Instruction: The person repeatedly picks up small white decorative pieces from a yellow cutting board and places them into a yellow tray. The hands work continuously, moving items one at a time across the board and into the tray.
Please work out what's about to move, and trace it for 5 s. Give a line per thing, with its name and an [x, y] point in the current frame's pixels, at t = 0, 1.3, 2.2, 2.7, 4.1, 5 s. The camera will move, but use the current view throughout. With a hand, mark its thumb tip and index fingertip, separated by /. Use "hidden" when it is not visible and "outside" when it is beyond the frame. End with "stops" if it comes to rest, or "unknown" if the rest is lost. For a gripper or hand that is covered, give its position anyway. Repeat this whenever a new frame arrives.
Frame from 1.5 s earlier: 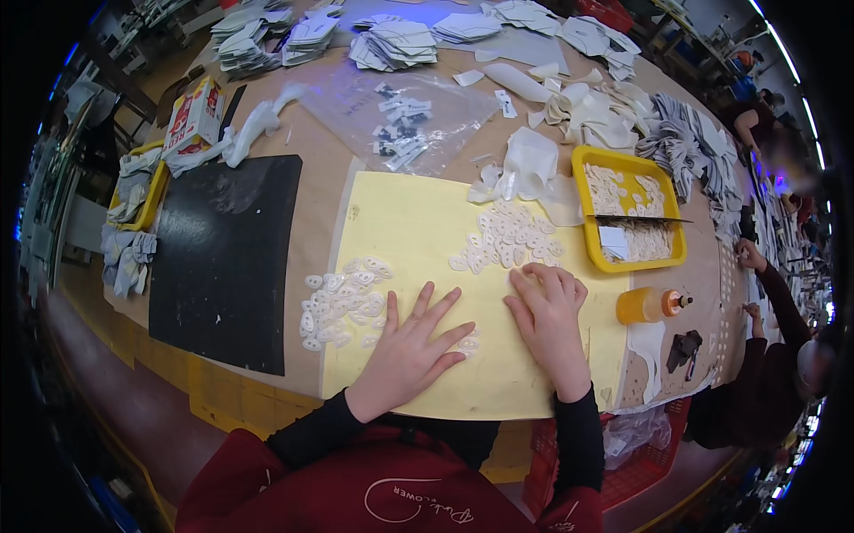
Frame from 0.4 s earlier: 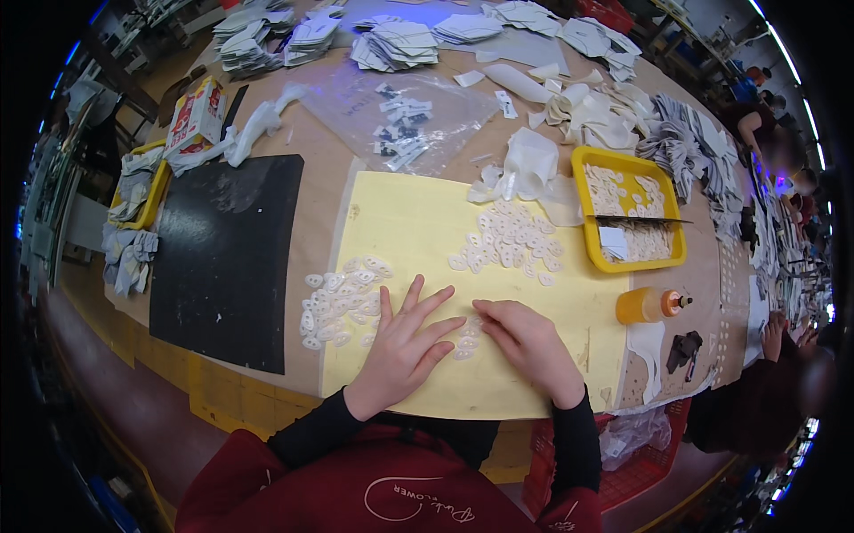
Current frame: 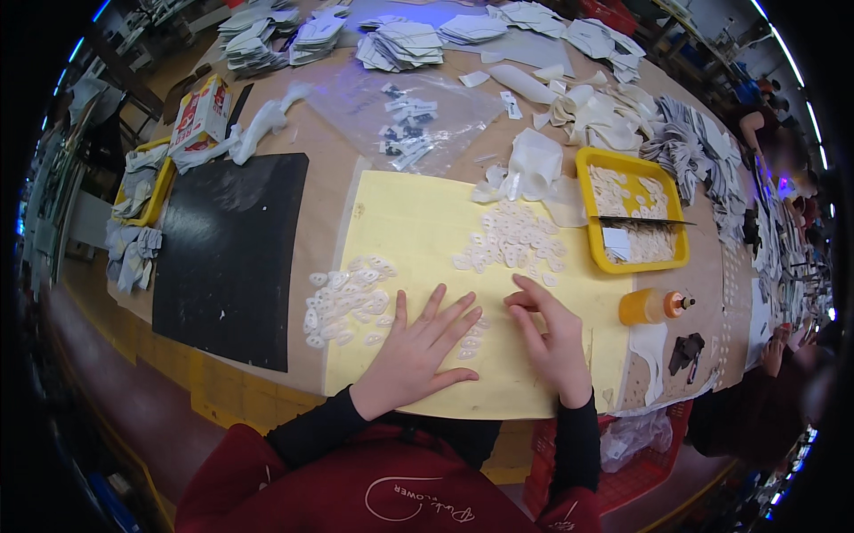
small white oval piece: hidden hidden [492, 286] [497, 295] [460, 323] [460, 323]
small white oval piece: hidden hidden [478, 272] [478, 272] [466, 304] [468, 311]
small white oval piece: hidden hidden hidden [488, 245] [488, 245] [483, 271]
left hand: [468, 364]/[474, 311] [453, 378]/[457, 322] [457, 343]/[464, 301] [448, 322]/[461, 299] [445, 308]/[450, 300] [443, 307]/[448, 301]
right hand: [513, 311]/[512, 279] [515, 307]/[513, 283] [499, 294]/[498, 283] [499, 304]/[498, 287] [479, 318]/[483, 307] [503, 308]/[486, 285]

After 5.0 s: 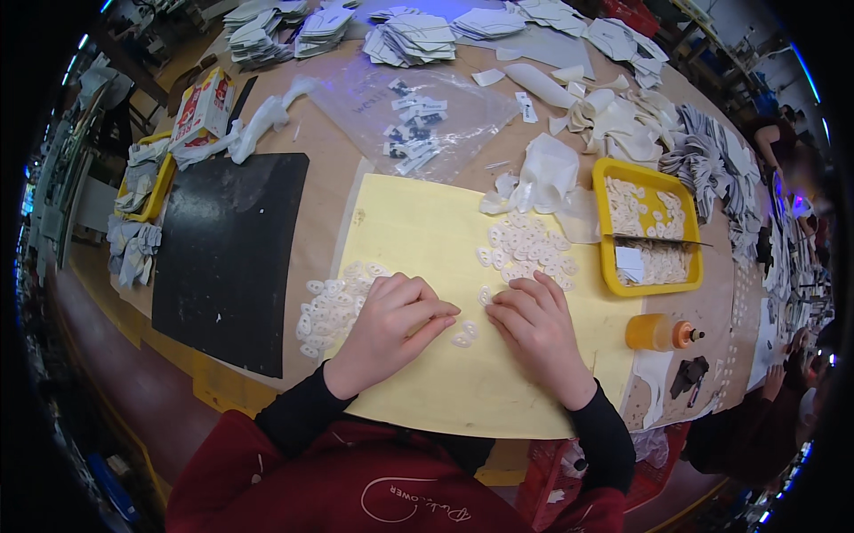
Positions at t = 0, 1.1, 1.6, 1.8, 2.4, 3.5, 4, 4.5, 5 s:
small white oval piece: [460, 340] hidden [431, 322] hidden hidden hidden hidden hidden hidden
small white oval piece: hidden hidden [526, 305] [526, 305] [526, 305] [476, 333] stops
left hand: [444, 322]/[450, 316] [474, 360]/[484, 305] [428, 372]/[422, 307] [435, 378]/[433, 315] [429, 352]/[420, 294] [462, 355]/[472, 339] [429, 349]/[434, 337] [467, 327]/[475, 311] [466, 347]/[473, 330]
right hand: [507, 323]/[491, 299] [514, 306]/[514, 296] [543, 284]/[546, 275] [544, 285]/[546, 275] [530, 296]/[533, 281] [510, 315]/[506, 304] [480, 314]/[497, 311] [465, 310]/[482, 310] [482, 301]/[495, 302]

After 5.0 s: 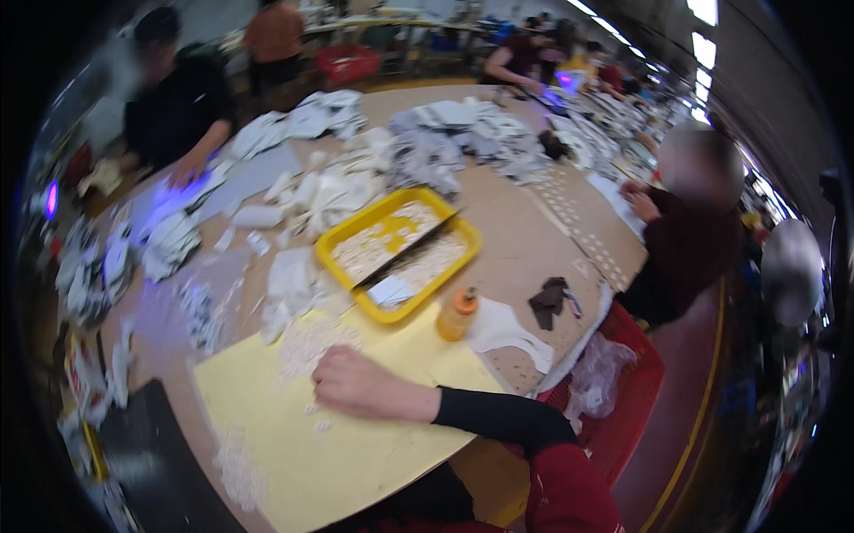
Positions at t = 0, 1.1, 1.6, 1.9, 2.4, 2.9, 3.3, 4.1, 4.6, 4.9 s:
left hand: [320, 440]/[316, 426] [374, 458]/[367, 435] [352, 446]/[339, 419] [345, 444]/[334, 422] [369, 446]/[341, 407] [309, 461]/[269, 431] [370, 443]/[343, 407] [366, 441]/[342, 406] [364, 443]/[344, 411] [361, 442]/[345, 413]
right hand: [322, 401]/[330, 395] [341, 401]/[331, 391] [348, 400]/[337, 392] [344, 404]/[335, 394] [358, 352]/[352, 339] [359, 371]/[351, 363] [351, 378]/[346, 371] [352, 394]/[332, 388] [354, 394]/[344, 387] [354, 390]/[348, 383]

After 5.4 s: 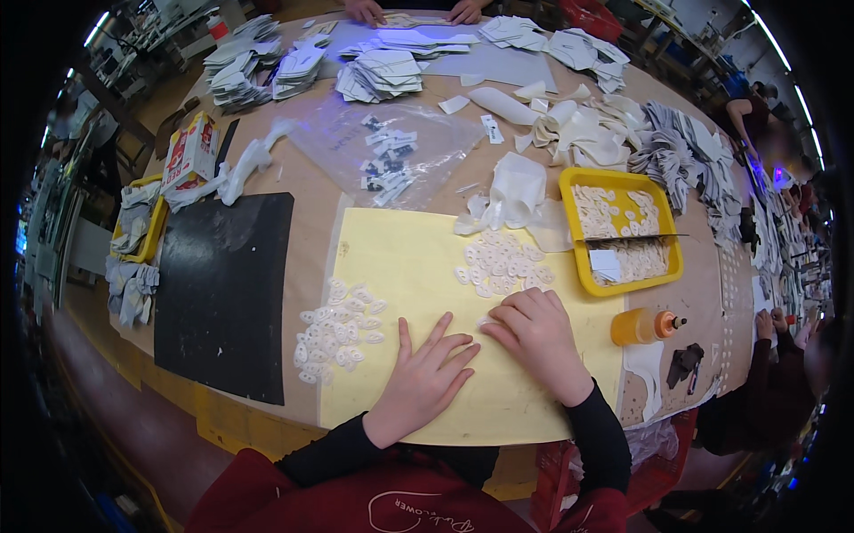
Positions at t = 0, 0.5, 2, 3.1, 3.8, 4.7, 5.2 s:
left hand: [468, 376]/[476, 350] [469, 378]/[480, 344] [465, 378]/[468, 333] [459, 372]/[466, 340] [462, 374]/[470, 347] [461, 376]/[468, 355] [460, 375]/[469, 354]
right hand: [491, 327]/[497, 317] [522, 306]/[522, 292] [517, 300]/[513, 281] [490, 338]/[492, 328] [499, 317]/[496, 299] [505, 325]/[497, 312] [503, 331]/[504, 318]

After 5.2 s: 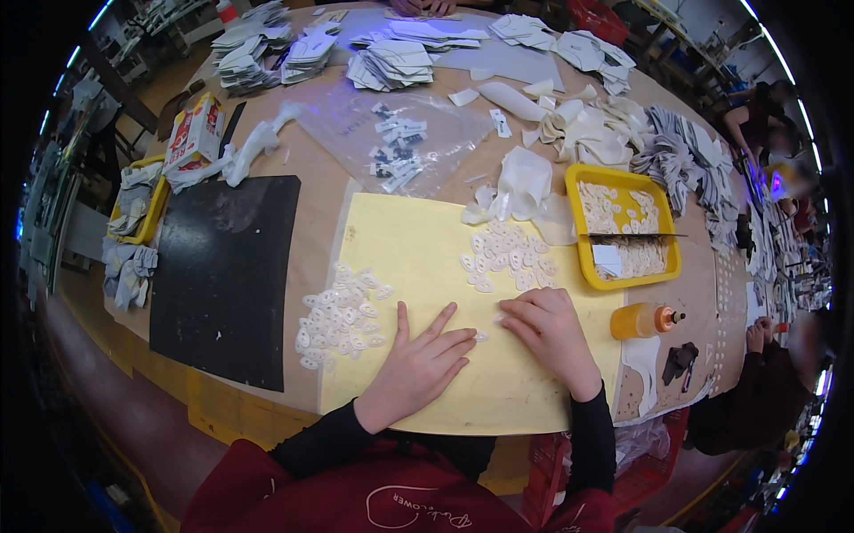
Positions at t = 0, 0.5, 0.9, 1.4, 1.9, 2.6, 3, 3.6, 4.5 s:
small white oval piece: hidden hidden [518, 307] [500, 324] [475, 320] hidden hidden hidden hidden
small white oval piece: hidden hidden hidden hidden [533, 296] [540, 292] [530, 307] [500, 319] [498, 327]
left hand: [462, 364]/[471, 344] [465, 369]/[478, 338] [463, 367]/[479, 341] [463, 367]/[476, 344] [469, 364]/[485, 333] [455, 369]/[465, 333] [454, 371]/[465, 336] [447, 356]/[462, 331] [441, 349]/[454, 335]
right hand: [506, 322]/[507, 309] [533, 304]/[538, 296] [518, 317]/[528, 309] [509, 332]/[514, 325] [537, 309]/[540, 298] [543, 304]/[544, 292] [534, 315]/[539, 307] [504, 326]/[508, 321] [516, 326]/[521, 318]

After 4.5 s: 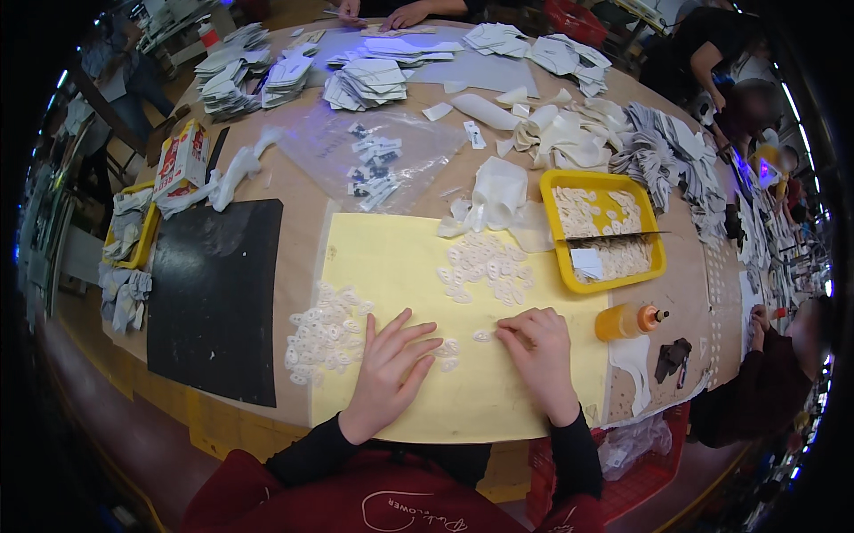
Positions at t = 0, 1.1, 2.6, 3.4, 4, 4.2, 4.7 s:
small white oval piece: hidden [515, 303] [476, 336] hidden hidden hidden hidden
left hand: [426, 360]/[438, 346] [453, 389]/[463, 357] [435, 368]/[446, 356] [457, 380]/[477, 352] [374, 358]/[394, 347] [362, 356]/[377, 343] [370, 371]/[373, 338]
right hand: [499, 334]/[504, 326] [523, 305]/[529, 300] [487, 345]/[490, 334] [505, 333]/[511, 327] [489, 342]/[496, 337] [489, 342]/[495, 337] [525, 322]/[529, 312]

